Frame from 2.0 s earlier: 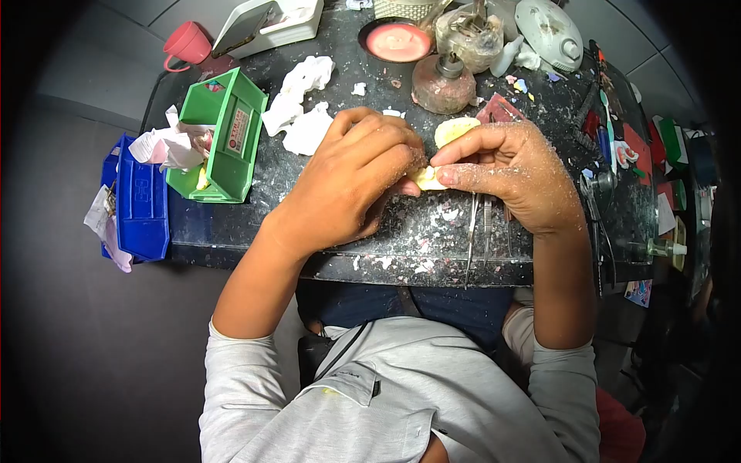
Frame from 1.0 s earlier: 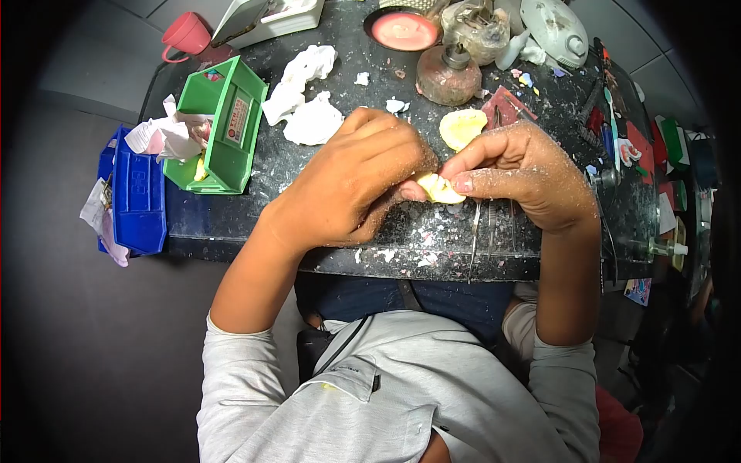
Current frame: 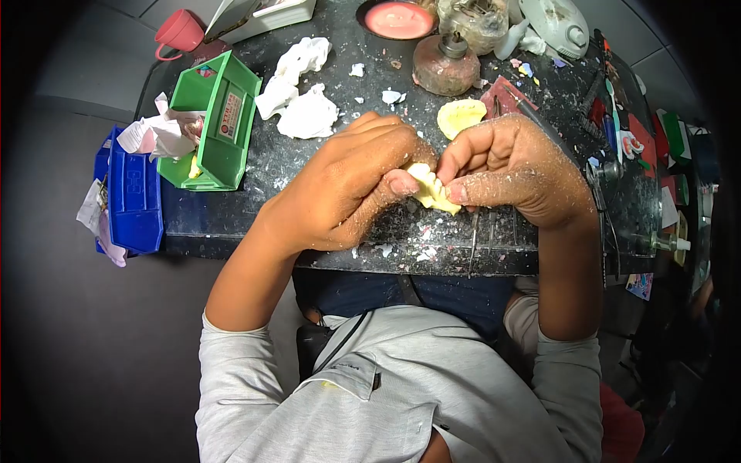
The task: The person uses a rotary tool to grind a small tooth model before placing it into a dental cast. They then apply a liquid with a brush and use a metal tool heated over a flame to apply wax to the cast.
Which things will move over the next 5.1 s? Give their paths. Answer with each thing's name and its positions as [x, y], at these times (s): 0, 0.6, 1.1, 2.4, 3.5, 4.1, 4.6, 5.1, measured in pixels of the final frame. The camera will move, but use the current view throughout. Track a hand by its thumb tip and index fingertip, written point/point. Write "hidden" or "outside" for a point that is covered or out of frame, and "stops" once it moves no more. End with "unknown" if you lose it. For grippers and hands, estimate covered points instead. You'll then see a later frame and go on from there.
yellow horseshoe-shaped dental cast: [430, 188] [430, 183] [433, 173] [444, 194] [426, 187] [427, 188] [434, 190] [438, 190]
small white tooth model: [439, 185] [440, 182] [447, 185] [456, 206] [447, 192] stops
left hand: [424, 188]/[420, 169] [427, 194]/[411, 160] [429, 217]/[431, 172] [441, 223]/[429, 185] [426, 214]/[431, 159] [427, 215]/[431, 160] [425, 235]/[432, 163] [433, 236]/[430, 165]
right hand: [451, 195]/[437, 186] [454, 195]/[446, 178] [463, 193]/[466, 173] [468, 213]/[474, 195] [454, 203]/[451, 183] stops

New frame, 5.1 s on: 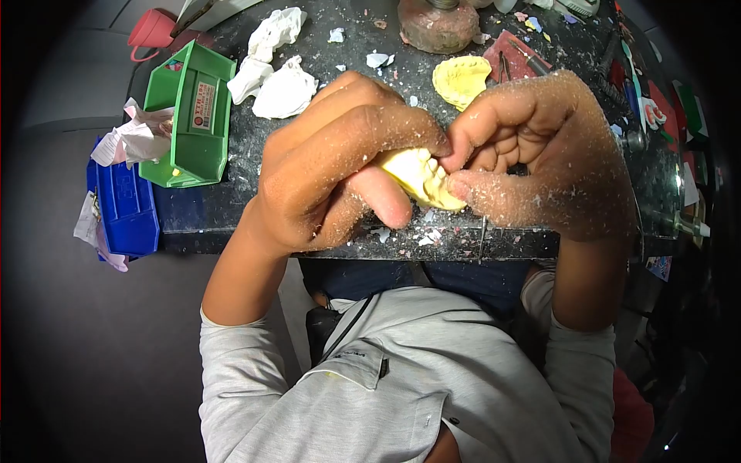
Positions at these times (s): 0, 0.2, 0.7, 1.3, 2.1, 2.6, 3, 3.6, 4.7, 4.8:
yellow horseshoe-shaped dental cast: [419, 176] [419, 175] [398, 137] [381, 157] stops
small white tooth model: [443, 172] [443, 171] [455, 78] [396, 86] [376, 78] [376, 86] [395, 97] [395, 105] [400, 114] [400, 112]
dark rotary tool handpiece: [537, 67] [537, 67] [537, 67] [537, 67] [547, 75] [528, 37] [438, 101] [431, 108] stops
left hand: [416, 240]/[418, 137] [416, 235]/[418, 133] [403, 160]/[397, 121] [384, 91]/[398, 81] [369, 96]/[362, 68] [370, 99]/[355, 75] [383, 107]/[377, 84] [374, 110]/[372, 90] [373, 128]/[382, 90] [374, 128]/[383, 91]
right hand: [453, 188]/[448, 165] [455, 184]/[450, 162] [461, 100]/[469, 84] [417, 102]/[419, 80] [522, 77]/[543, 60] [517, 31]/[519, 27] [396, 140]/[450, 109] [387, 149]/[439, 123] [390, 144]/[448, 119] [391, 143]/[448, 119]

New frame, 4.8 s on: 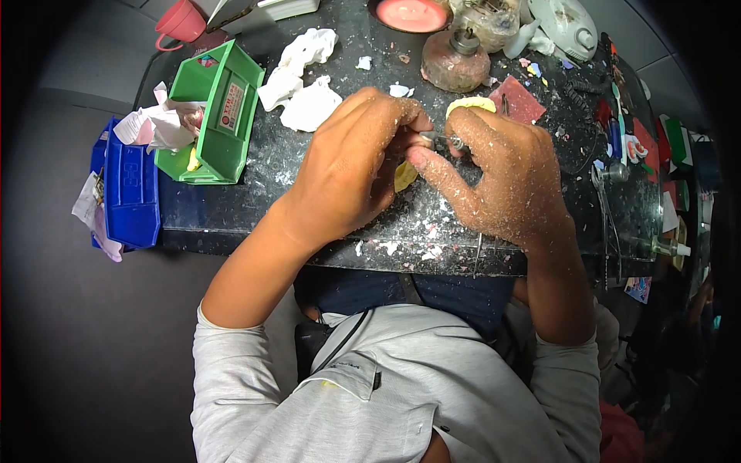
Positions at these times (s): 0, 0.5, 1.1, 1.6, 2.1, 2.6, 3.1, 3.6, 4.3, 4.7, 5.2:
yellow horseshoe-shaped dental cast: [404, 177] [404, 177] [404, 177] [404, 177] [404, 177] [404, 177] [404, 177] [404, 177] [406, 170] [408, 167] [394, 109]
small white tooth model: [425, 140] [424, 139] [424, 134] [428, 137] [427, 139] [425, 132] [423, 125] [416, 104] hidden hidden [481, 105]
dark rotary tool handpiece: [455, 142] [455, 143] [495, 129] [468, 144] [459, 146] [462, 147] [536, 100] [550, 99] [576, 144] stops
left hand: [399, 151]/[417, 121] [388, 140]/[418, 122] [402, 141]/[416, 121] [415, 137]/[418, 123] [409, 140]/[420, 122] unknown
right hand: [415, 165]/[461, 150] [418, 162]/[464, 151] [448, 144]/[497, 148] [418, 170]/[470, 157] [421, 168]/[468, 155] [421, 166]/[466, 155] [503, 99]/[516, 97] [540, 105]/[549, 94] [467, 171]/[455, 138] [512, 117]/[512, 103] [481, 120]/[482, 99]

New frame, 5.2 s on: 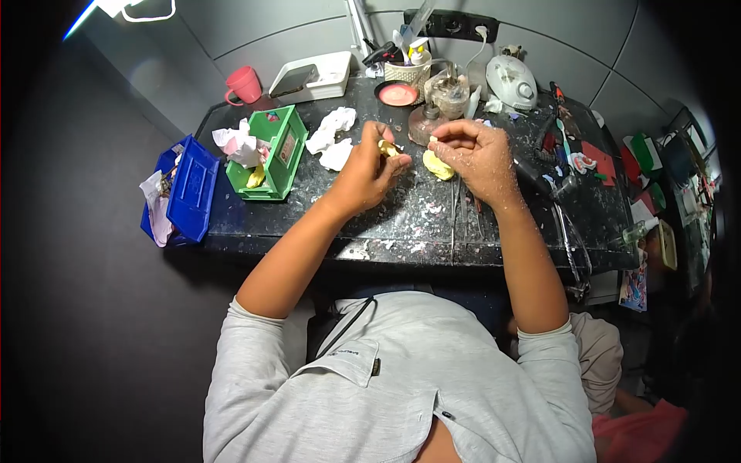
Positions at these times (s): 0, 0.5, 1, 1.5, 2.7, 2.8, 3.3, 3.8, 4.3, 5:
yellow horseshoe-shaped dental cast: [388, 149] [413, 164] [414, 167] [414, 168] [404, 152] [403, 153] [400, 153] [400, 155] [403, 158] [412, 171]
small white tooth model: [433, 139] [407, 149] hidden hidden [412, 148] [410, 149] [407, 145] [407, 151] hidden hidden
left hand: [407, 157]/[389, 140] [362, 121]/[433, 138] [365, 123]/[434, 142] [357, 122]/[431, 139] [375, 168]/[403, 113] [379, 176]/[394, 111] [396, 202]/[380, 111] [414, 174]/[388, 108] [412, 181]/[402, 114] [427, 198]/[394, 117]
right hand: [433, 147]/[434, 136] [412, 155]/[416, 144] [412, 158]/[414, 145] [411, 160]/[414, 146] [418, 168]/[414, 153] [417, 169]/[414, 153] [419, 173]/[406, 151] [415, 178]/[404, 154] [417, 172]/[416, 157] [421, 182]/[419, 177]

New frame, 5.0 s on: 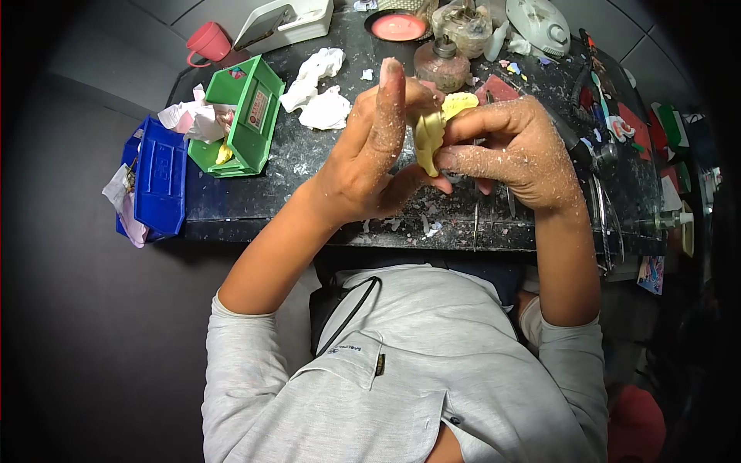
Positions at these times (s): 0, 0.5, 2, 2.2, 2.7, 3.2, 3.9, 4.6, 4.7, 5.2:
yellow horseshoe-shaped dental cast: [427, 139] [429, 138] [402, 160] [404, 158] [402, 174] [400, 177] [408, 179] [424, 190] stops
left hand: [447, 173]/[397, 58] [435, 158]/[402, 61] [418, 191]/[371, 173] [421, 192]/[376, 178] [429, 188]/[390, 180] [423, 192]/[393, 177] [420, 203]/[435, 155] [451, 183]/[442, 129] [446, 179]/[445, 136] [436, 176]/[441, 127]
right hand: [441, 156]/[436, 146] [443, 157]/[435, 147] [427, 197]/[430, 177] [430, 203]/[431, 181] [428, 203]/[433, 181] [427, 205]/[435, 183] [434, 186]/[435, 168] [434, 190]/[421, 164] [436, 189]/[415, 155] [430, 177]/[423, 168]

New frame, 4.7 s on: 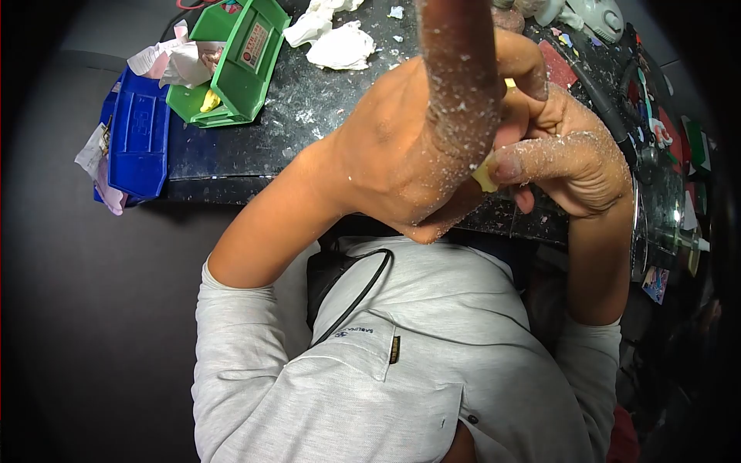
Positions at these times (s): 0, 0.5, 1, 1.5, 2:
yellow horseshoe-shaped dental cast: [486, 171] [484, 168] [482, 157] [476, 149] [451, 143]
left hand: [504, 153]/[534, 101] [490, 146]/[531, 88] [486, 179]/[536, 67] [482, 151]/[535, 62] [416, 297]/[244, 399]
right hand: [498, 166]/[469, 114] [495, 150]/[480, 133] [487, 152]/[479, 135] [484, 167]/[480, 141] [459, 208]/[481, 188]

